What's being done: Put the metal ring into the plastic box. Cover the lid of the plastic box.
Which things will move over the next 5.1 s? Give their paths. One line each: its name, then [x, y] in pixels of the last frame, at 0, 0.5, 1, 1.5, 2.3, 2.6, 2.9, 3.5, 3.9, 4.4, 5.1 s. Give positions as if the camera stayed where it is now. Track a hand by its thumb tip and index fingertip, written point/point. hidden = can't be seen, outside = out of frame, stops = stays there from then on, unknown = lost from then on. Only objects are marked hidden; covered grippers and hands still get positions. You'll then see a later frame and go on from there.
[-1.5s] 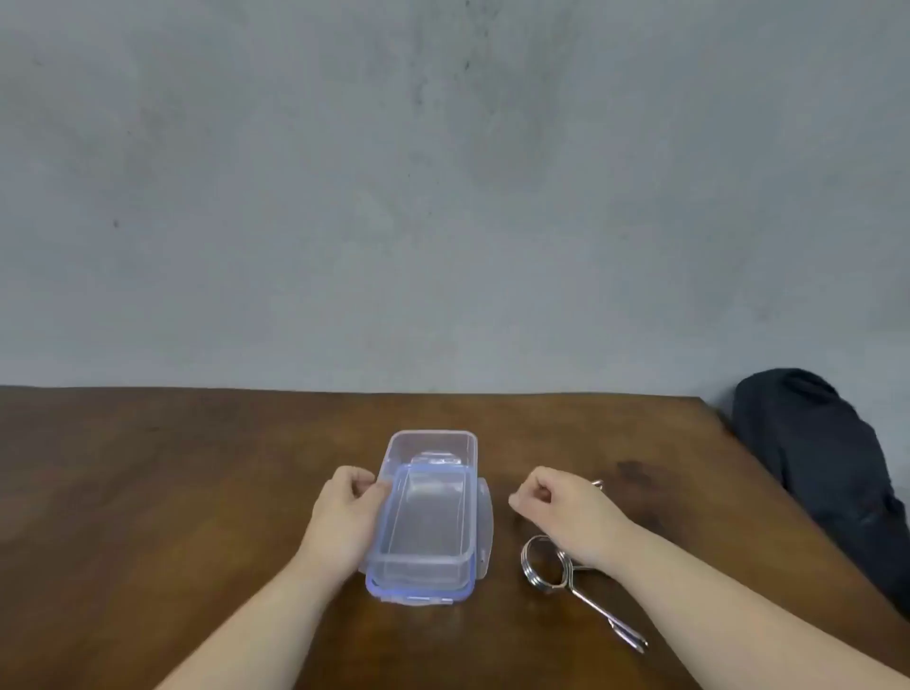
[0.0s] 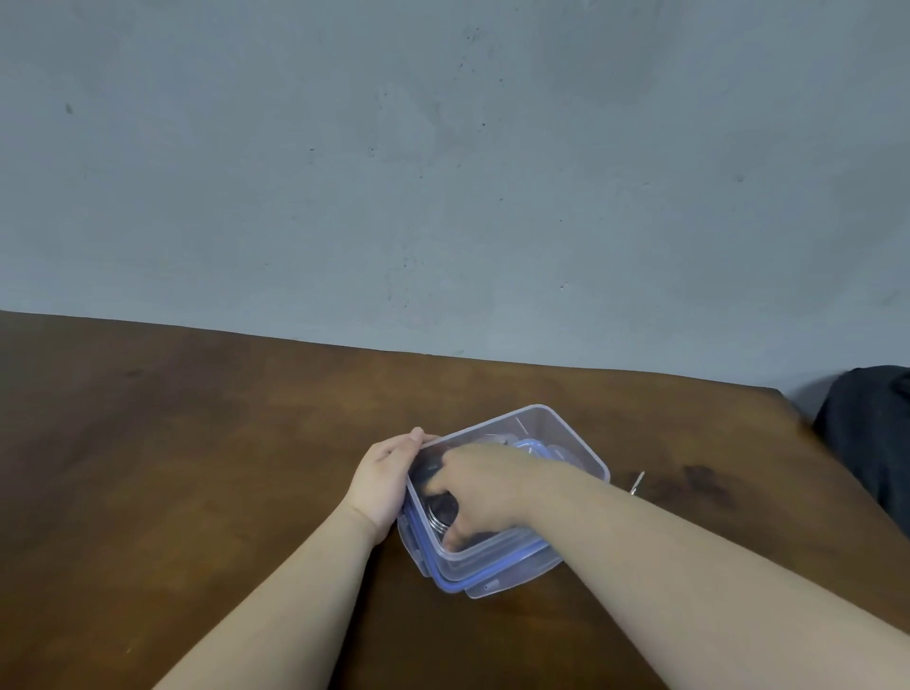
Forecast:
clear plastic box: [505, 487] [512, 498] [518, 501] [520, 500] [533, 509] [581, 520] [615, 502] [615, 562] [653, 586] stops
clear lid with blue rim: [493, 522] [507, 523] [512, 523] [518, 528] [521, 525] [545, 531] [546, 534] [648, 662] [624, 528] [598, 514] [590, 526]
metal spring ring with handles: [446, 512] [542, 544] stops
metal spring ring with handles: hidden [626, 546] [662, 558] [481, 474] [580, 533] stops
left hand: [416, 433]/[450, 448] [416, 466]/[416, 449] [424, 465]/[413, 441] [427, 463]/[454, 444] [431, 464]/[453, 449] [476, 542]/[455, 473] [498, 592]/[501, 581] [513, 519]/[522, 557] [548, 412]/[554, 440] [501, 468]/[514, 468] [490, 478]/[505, 479]
right hand: [442, 549]/[438, 516] [638, 510]/[631, 497] [625, 602]/[611, 529] [454, 505]/[482, 482] [552, 553]/[571, 552] [579, 538]/[619, 564] [603, 524]/[652, 548] [622, 585]/[604, 569] [722, 460]/[709, 475] [666, 456]/[660, 475] [662, 471]/[662, 492]

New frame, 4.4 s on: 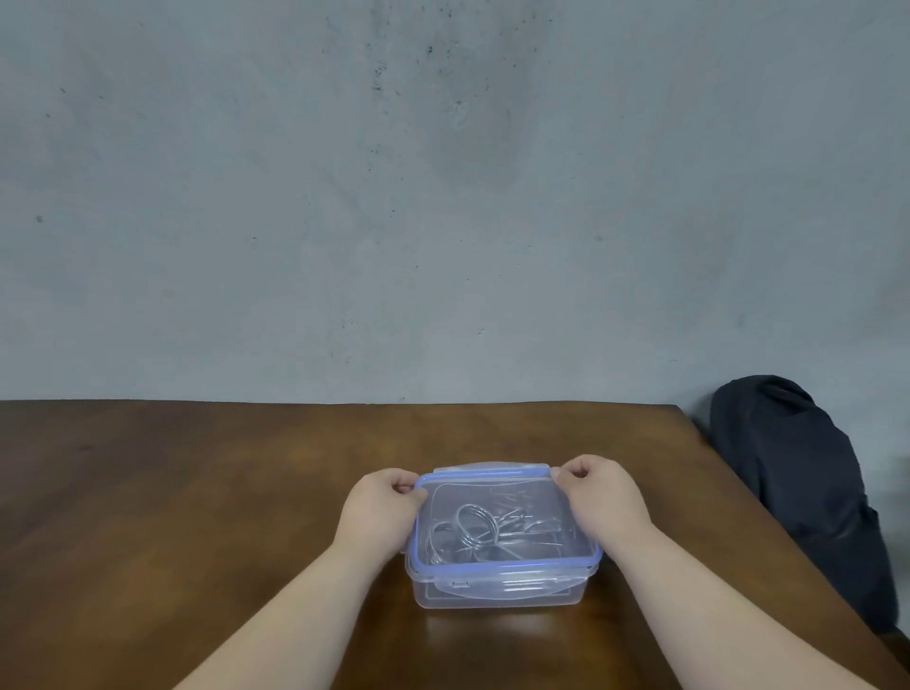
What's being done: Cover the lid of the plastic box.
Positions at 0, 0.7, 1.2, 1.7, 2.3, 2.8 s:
clear lid with blue rim: [502, 522] [495, 533] [496, 533] [496, 537] [496, 538] [488, 538]
left hand: [417, 491]/[428, 489] [407, 500]/[420, 500] [412, 506]/[426, 495] [424, 517]/[435, 474] [471, 609]/[481, 475] [487, 594]/[466, 483]
right hand: [557, 465]/[553, 483] [554, 479]/[556, 497] [555, 478]/[548, 488] [557, 500]/[531, 471] [557, 495]/[523, 484] [510, 605]/[539, 482]

